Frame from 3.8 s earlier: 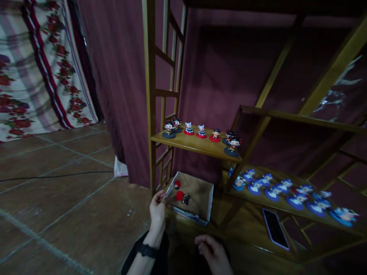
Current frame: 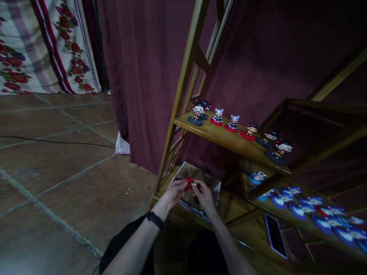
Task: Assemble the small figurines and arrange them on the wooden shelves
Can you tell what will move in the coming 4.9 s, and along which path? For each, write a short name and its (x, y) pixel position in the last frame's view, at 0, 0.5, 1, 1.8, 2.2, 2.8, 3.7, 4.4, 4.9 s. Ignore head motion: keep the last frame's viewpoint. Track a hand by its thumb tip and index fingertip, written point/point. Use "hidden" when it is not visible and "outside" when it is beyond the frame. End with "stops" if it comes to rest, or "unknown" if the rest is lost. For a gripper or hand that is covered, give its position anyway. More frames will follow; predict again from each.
red round figurine base: (189, 184) (189, 182) (188, 182) (187, 185) (188, 194) (199, 219) outside (242, 264) (254, 271)
small black-haired figurine: (195, 185) (195, 185) (194, 184) (194, 183) (196, 189) (207, 213) outside outside outside
left hand: (188, 184)/(190, 181) (189, 184)/(190, 180) (189, 184)/(189, 181) (188, 185)/(186, 184) (189, 191)/(187, 189) (201, 216)/(195, 211) outside (242, 274)/(243, 263) outside/(256, 268)
right hand: (194, 187)/(193, 181) (195, 187)/(193, 181) (194, 186)/(192, 181) (192, 185)/(193, 179) (192, 192)/(192, 185) (208, 220)/(204, 212) outside (237, 259)/(235, 243) (244, 266)/(242, 244)

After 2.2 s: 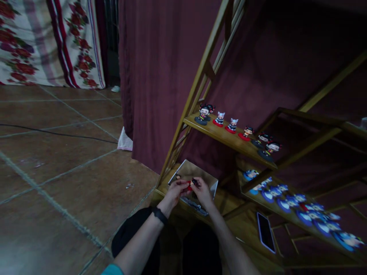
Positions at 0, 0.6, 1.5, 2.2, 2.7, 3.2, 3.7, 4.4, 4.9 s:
red round figurine base: (189, 186) (197, 200) (252, 247) (228, 222) (235, 224) (221, 238) (203, 236) (199, 216) (207, 222)
small black-haired figurine: (196, 183) (207, 199) outside (256, 255) (249, 244) (230, 236) (207, 226) (207, 221) (213, 230)
left hand: (189, 184)/(187, 182) (201, 202)/(196, 197) (262, 272)/(250, 246) (233, 242)/(235, 235) (241, 254)/(245, 238) (225, 234)/(225, 235) (203, 231)/(199, 225) (202, 225)/(205, 217) (207, 238)/(214, 224)
right hand: (192, 185)/(192, 179) (207, 204)/(204, 199) (260, 269)/(258, 253) (230, 234)/(229, 223) (235, 239)/(235, 224) (229, 240)/(225, 230) (206, 234)/(206, 230) (204, 225)/(204, 218) (207, 233)/(207, 219)

